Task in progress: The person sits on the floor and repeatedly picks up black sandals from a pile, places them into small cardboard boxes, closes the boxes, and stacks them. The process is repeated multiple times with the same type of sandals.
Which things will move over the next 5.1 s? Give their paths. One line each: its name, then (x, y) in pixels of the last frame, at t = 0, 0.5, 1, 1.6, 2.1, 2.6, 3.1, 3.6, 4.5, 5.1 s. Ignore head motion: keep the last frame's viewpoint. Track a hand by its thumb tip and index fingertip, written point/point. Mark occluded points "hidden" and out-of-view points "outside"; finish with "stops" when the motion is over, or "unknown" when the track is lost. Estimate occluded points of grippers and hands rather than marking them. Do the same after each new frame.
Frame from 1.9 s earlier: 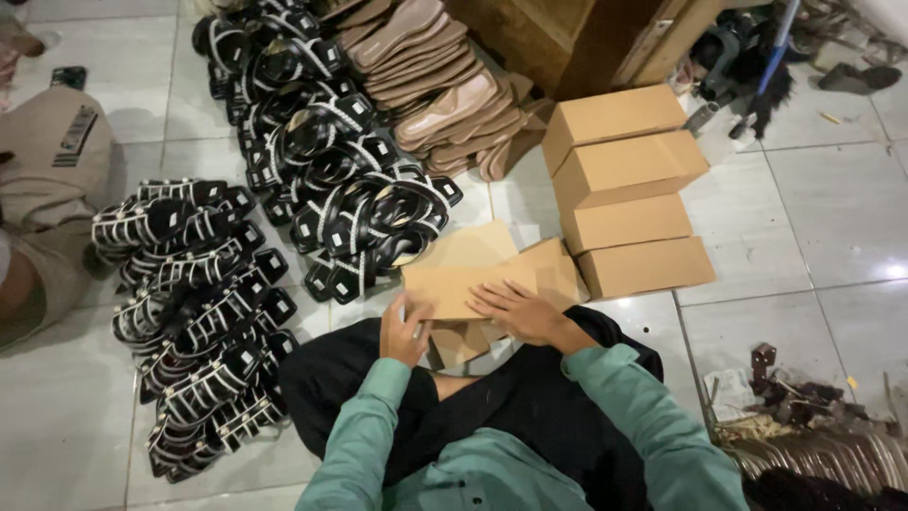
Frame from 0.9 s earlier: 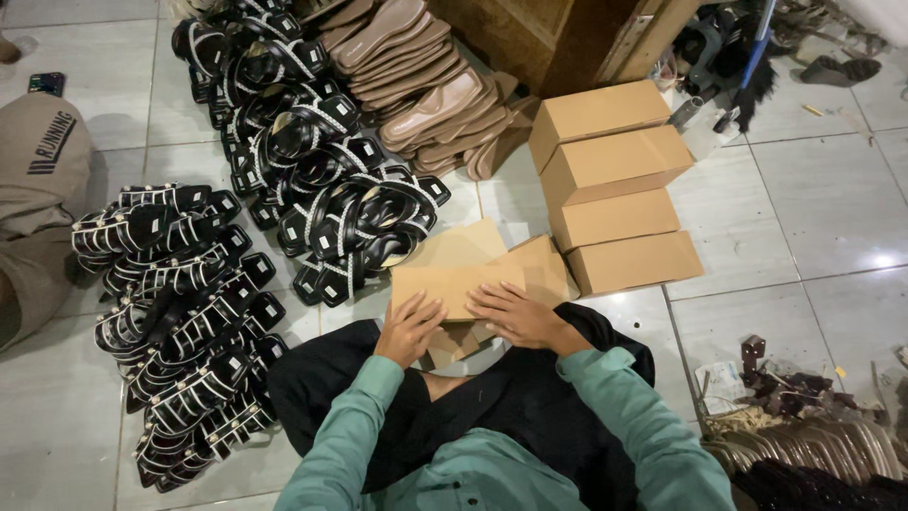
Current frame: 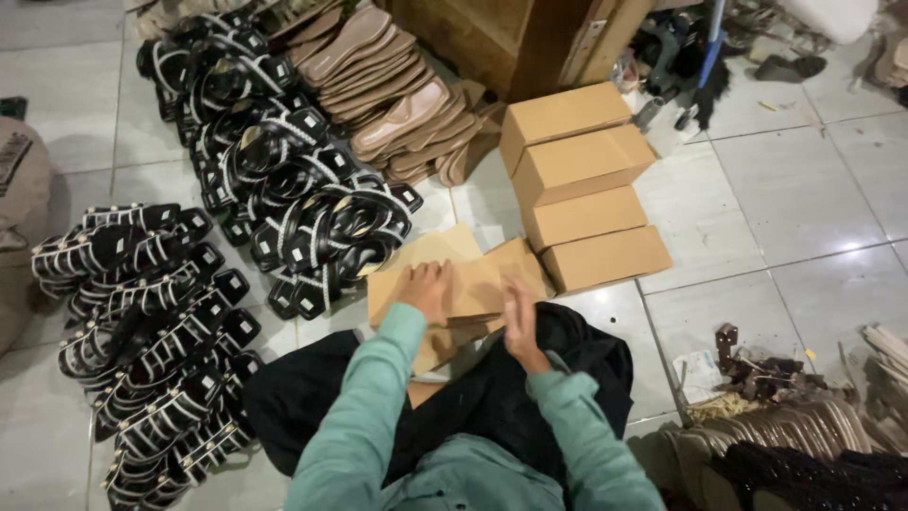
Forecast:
small cardboard shoebox: (437, 295) (442, 327) (447, 330) (423, 332) (417, 325) (429, 325) (431, 308) (429, 311) (429, 323) (429, 301)
left hand: (443, 323)/(445, 261) (428, 368)/(394, 296) (434, 372)/(394, 305) (427, 368)/(382, 307) (437, 349)/(385, 297) (448, 352)/(419, 293) (404, 363)/(385, 318) (360, 316)/(365, 317) (401, 367)/(353, 342) (397, 333)/(360, 304)
right hand: (510, 300)/(512, 276) (498, 340)/(489, 305) (478, 351)/(481, 320) (525, 327)/(515, 305) (479, 349)/(485, 315) (463, 347)/(486, 320) (441, 339)/(465, 307) (407, 362)/(393, 339) (483, 294)/(478, 271) (479, 291)/(471, 269)

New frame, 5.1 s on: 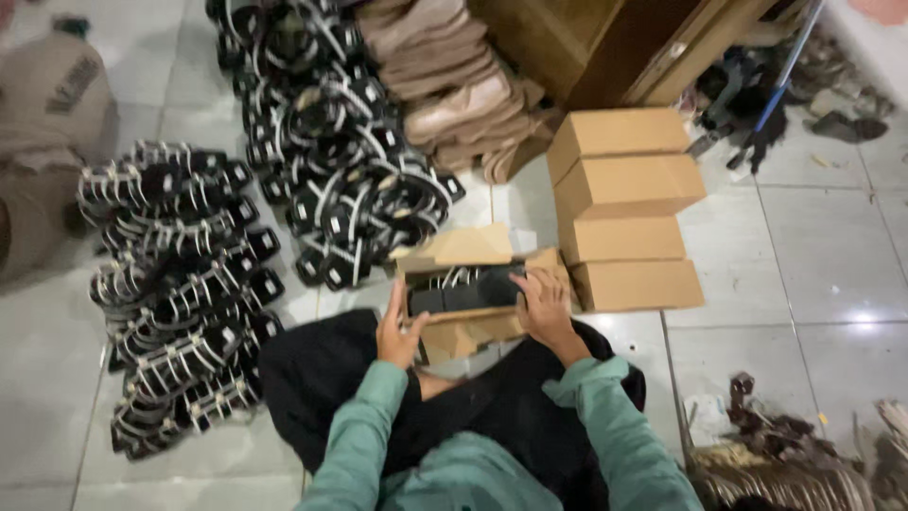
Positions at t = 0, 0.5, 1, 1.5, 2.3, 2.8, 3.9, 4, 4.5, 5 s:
small cardboard shoebox: (465, 292) (464, 292) (463, 295) (465, 295) (634, 135) (674, 171) (668, 247) (659, 223) stops
small cardboard shoebox: (546, 274) (546, 274) (546, 274) (546, 274) (546, 274) (546, 274) (546, 274) (546, 274) (546, 274) (506, 289)
small cardboard shoebox: (621, 135) (621, 135) (621, 135) (621, 135) hidden hidden (584, 171) (646, 118) (630, 142) (622, 117)
left hand: (427, 316)/(396, 281) (423, 320)/(421, 295) (438, 326)/(446, 315) (432, 329)/(444, 318) (620, 134)/(594, 120) (609, 204)/(591, 170) (584, 209)/(592, 127) (659, 151)/(668, 70) (659, 143)/(657, 106) (462, 347)/(484, 337)
right hand: (517, 293)/(515, 270) (494, 318)/(463, 293) (503, 331)/(470, 300) (495, 338)/(476, 309) (681, 142)/(692, 146) (756, 204)/(789, 185) (652, 280)/(677, 278) (651, 267)/(677, 263) (634, 268)/(667, 266) (581, 309)/(594, 295)

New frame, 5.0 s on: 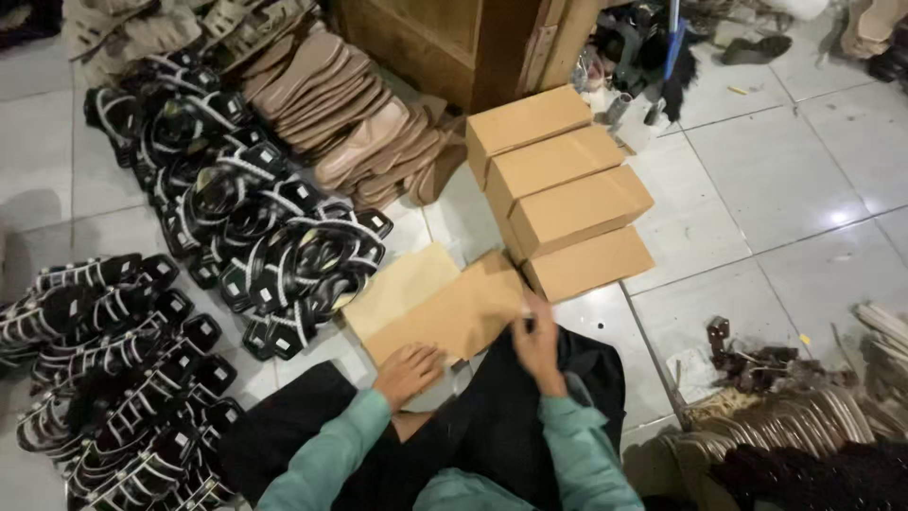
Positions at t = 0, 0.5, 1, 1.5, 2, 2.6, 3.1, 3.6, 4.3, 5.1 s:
small cardboard shoebox: (447, 315) (437, 319) (415, 359) (417, 345) (424, 340) (401, 336) (387, 338) (404, 343) stops
pair of black sandals with white straps: (121, 447) (121, 447) (121, 447) (121, 447) (121, 447) (121, 447) (107, 502) (263, 446) (480, 322) (409, 338)
left hand: (418, 386)/(438, 370) (416, 379)/(442, 365) (350, 370)/(332, 348) (381, 372)/(385, 364) (388, 371)/(379, 358) (324, 323)/(327, 323) outside/(114, 493) (273, 479)/(244, 471) (372, 346)/(374, 328) (361, 372)/(351, 344)
right hand: (516, 318)/(526, 300) (451, 404)/(450, 387) (434, 357)/(436, 345) (459, 348)/(464, 336) (465, 335)/(473, 317) (446, 375)/(445, 348) (419, 370)/(422, 345) (371, 413)/(358, 387) (573, 308)/(562, 297) (463, 341)/(434, 332)

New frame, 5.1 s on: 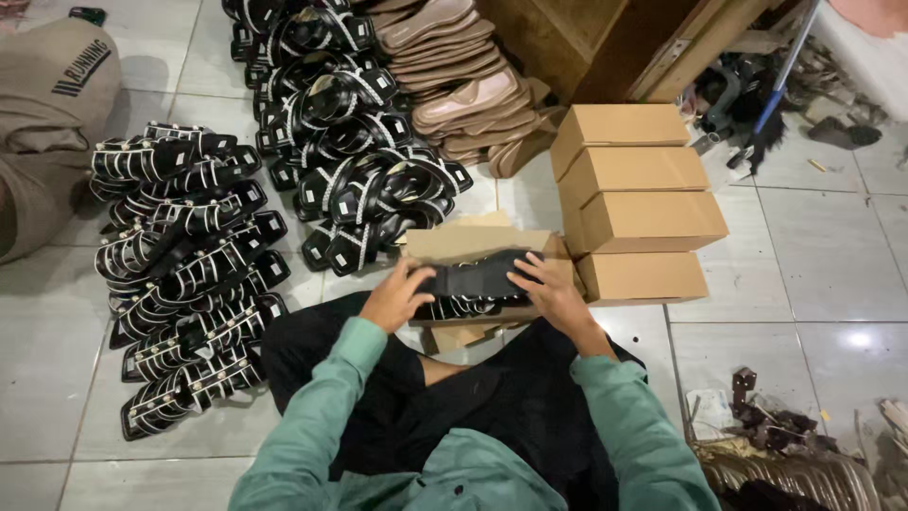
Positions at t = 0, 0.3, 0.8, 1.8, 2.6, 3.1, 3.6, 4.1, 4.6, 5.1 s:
small cardboard shoebox: (478, 284) (478, 284) (478, 284) (477, 293) (479, 292) (475, 292) (479, 298) (528, 299) (679, 287) (662, 262)
small cardboard shoebox: (556, 260) (556, 260) (556, 260) (556, 260) (556, 260) (556, 260) (556, 260) (556, 260) (516, 299) (500, 297)
left hand: (432, 298)/(431, 271) (419, 296)/(419, 270) (423, 322)/(425, 301) (433, 320)/(431, 292) (432, 320)/(395, 278) (453, 325)/(460, 311) (442, 334)/(460, 319) (428, 329)/(429, 303) (459, 345)/(488, 336) (453, 350)/(431, 313)
right hand: (534, 296)/(512, 280) (527, 295)/(510, 278) (527, 313)/(505, 297) (515, 307)/(511, 282) (490, 321)/(462, 294) (506, 327)/(478, 303) (527, 335)/(496, 317) (566, 317)/(569, 273) (688, 308)/(700, 263) (533, 350)/(544, 324)

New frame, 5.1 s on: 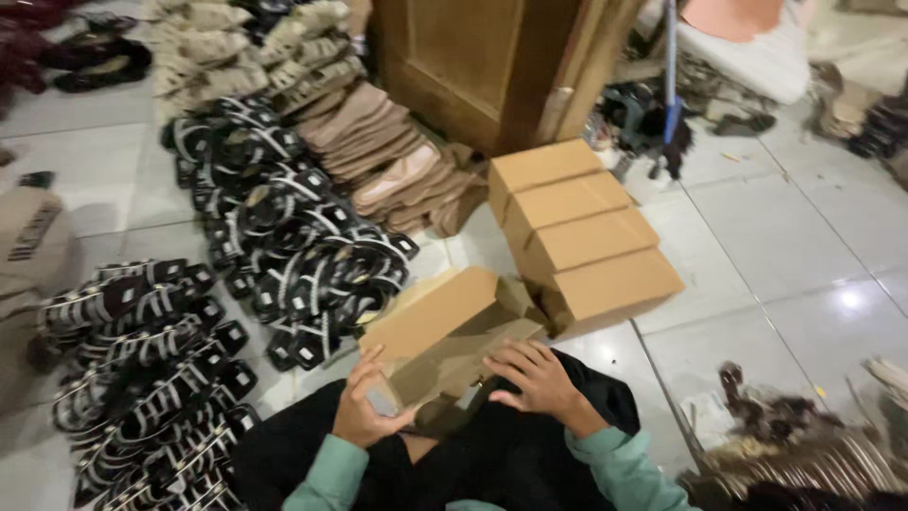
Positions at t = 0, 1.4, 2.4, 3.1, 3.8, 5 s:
small cardboard shoebox: (443, 345) (432, 353) (409, 349) (399, 341) (417, 334) (417, 334)
pair of black sandals with white straps: (191, 461) (191, 461) (191, 461) outside (384, 361) (424, 346)
left hand: (416, 409)/(386, 376) (408, 355)/(398, 340) (352, 326)/(355, 328) outside (306, 376)/(329, 361) (391, 373)/(387, 331)
right hand: (493, 392)/(496, 363) (480, 346)/(480, 337) (473, 370)/(474, 357) (452, 364)/(453, 346) (470, 330)/(450, 343) (495, 329)/(477, 319)

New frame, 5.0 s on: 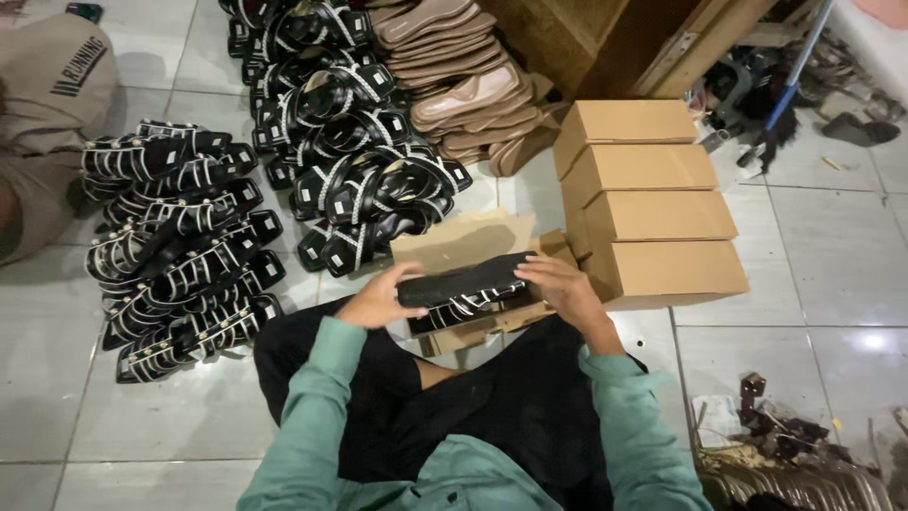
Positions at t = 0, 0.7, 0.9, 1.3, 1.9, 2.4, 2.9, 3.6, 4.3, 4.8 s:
small cardboard shoebox: (468, 288) (468, 288) (468, 288) (468, 288) (465, 286) (450, 289) (439, 298) (435, 304) (451, 295) (570, 189)
pair of black sandals with white straps: (465, 290) (473, 291) (473, 290) (468, 298) (463, 294) (447, 296) (439, 297) hidden hidden hidden
left hand: (423, 307)/(426, 263) (433, 322)/(431, 306) (427, 319)/(427, 312) (418, 332)/(432, 325) (432, 333)/(432, 301) (426, 322)/(409, 287) (424, 316)/(374, 287) (426, 333)/(437, 318) (434, 321)/(409, 298) (508, 232)/(487, 199)
right hand: (540, 288)/(524, 274) (520, 302)/(503, 291) (529, 304)/(512, 289) (525, 302)/(509, 275) (508, 305)/(503, 270) (467, 282)/(467, 242) (429, 269)/(413, 240) (503, 316)/(468, 304) (506, 301)/(509, 276) (612, 215)/(629, 204)

